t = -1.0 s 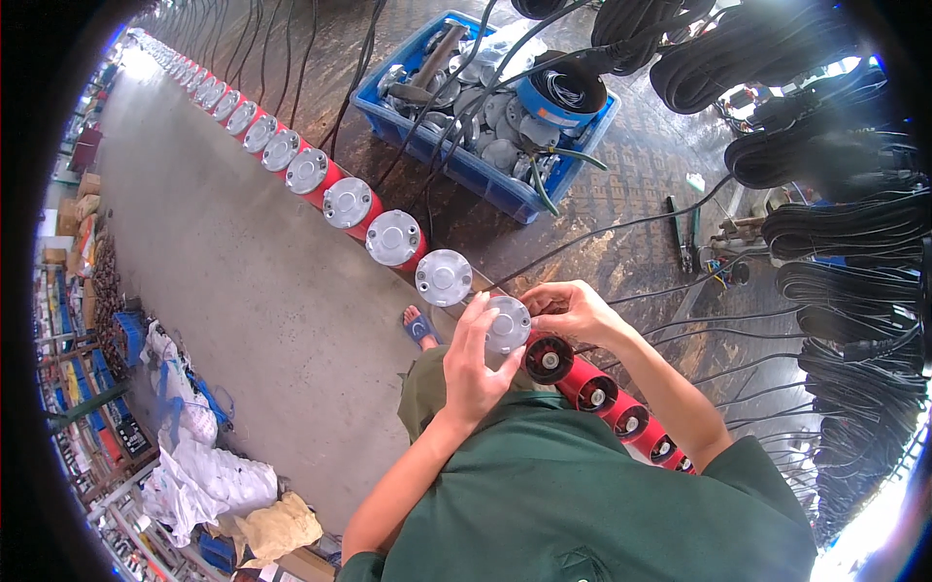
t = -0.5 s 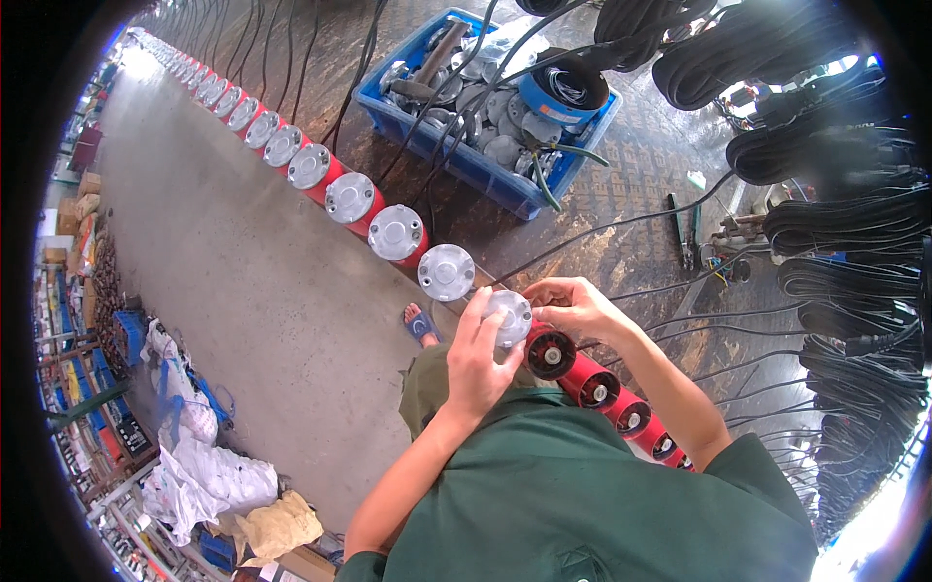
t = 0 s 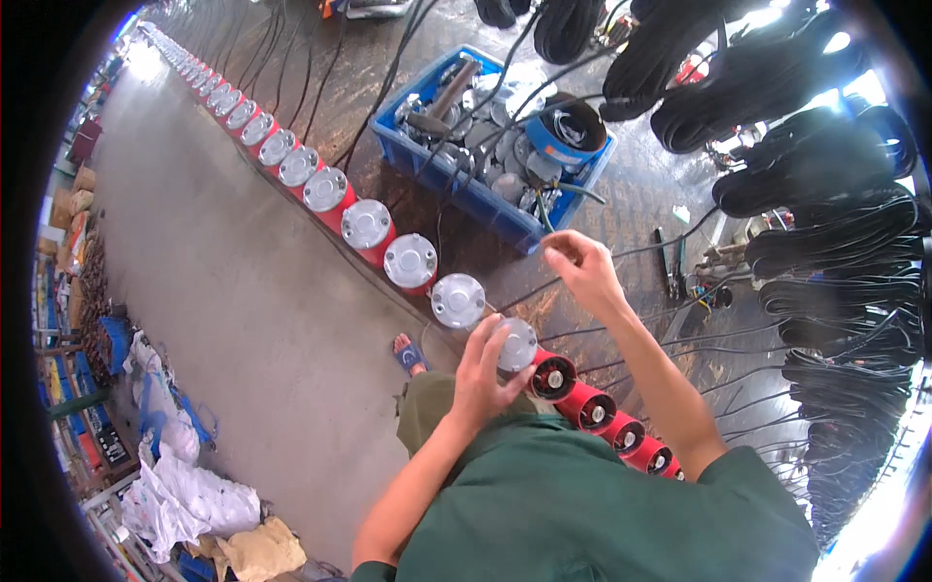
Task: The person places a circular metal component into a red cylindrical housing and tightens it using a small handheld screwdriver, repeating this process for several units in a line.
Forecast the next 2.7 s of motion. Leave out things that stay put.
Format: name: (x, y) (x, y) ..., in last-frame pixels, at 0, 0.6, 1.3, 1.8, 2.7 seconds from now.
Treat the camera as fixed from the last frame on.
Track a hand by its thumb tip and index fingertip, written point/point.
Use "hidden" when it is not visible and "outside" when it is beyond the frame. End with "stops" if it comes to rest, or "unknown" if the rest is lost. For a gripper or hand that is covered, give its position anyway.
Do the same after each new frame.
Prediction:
hammer with dark handle: (444, 102) (444, 102) (549, 367) (552, 364) (557, 364)
left hand: (528, 368)/(507, 328) (553, 364)/(513, 318) (538, 362)/(507, 313) (539, 359)/(504, 311) (548, 356)/(500, 312)
right hand: (545, 253)/(543, 244) (480, 96)/(475, 89) (550, 394)/(559, 383) (556, 388)/(566, 379) (559, 381)/(571, 378)

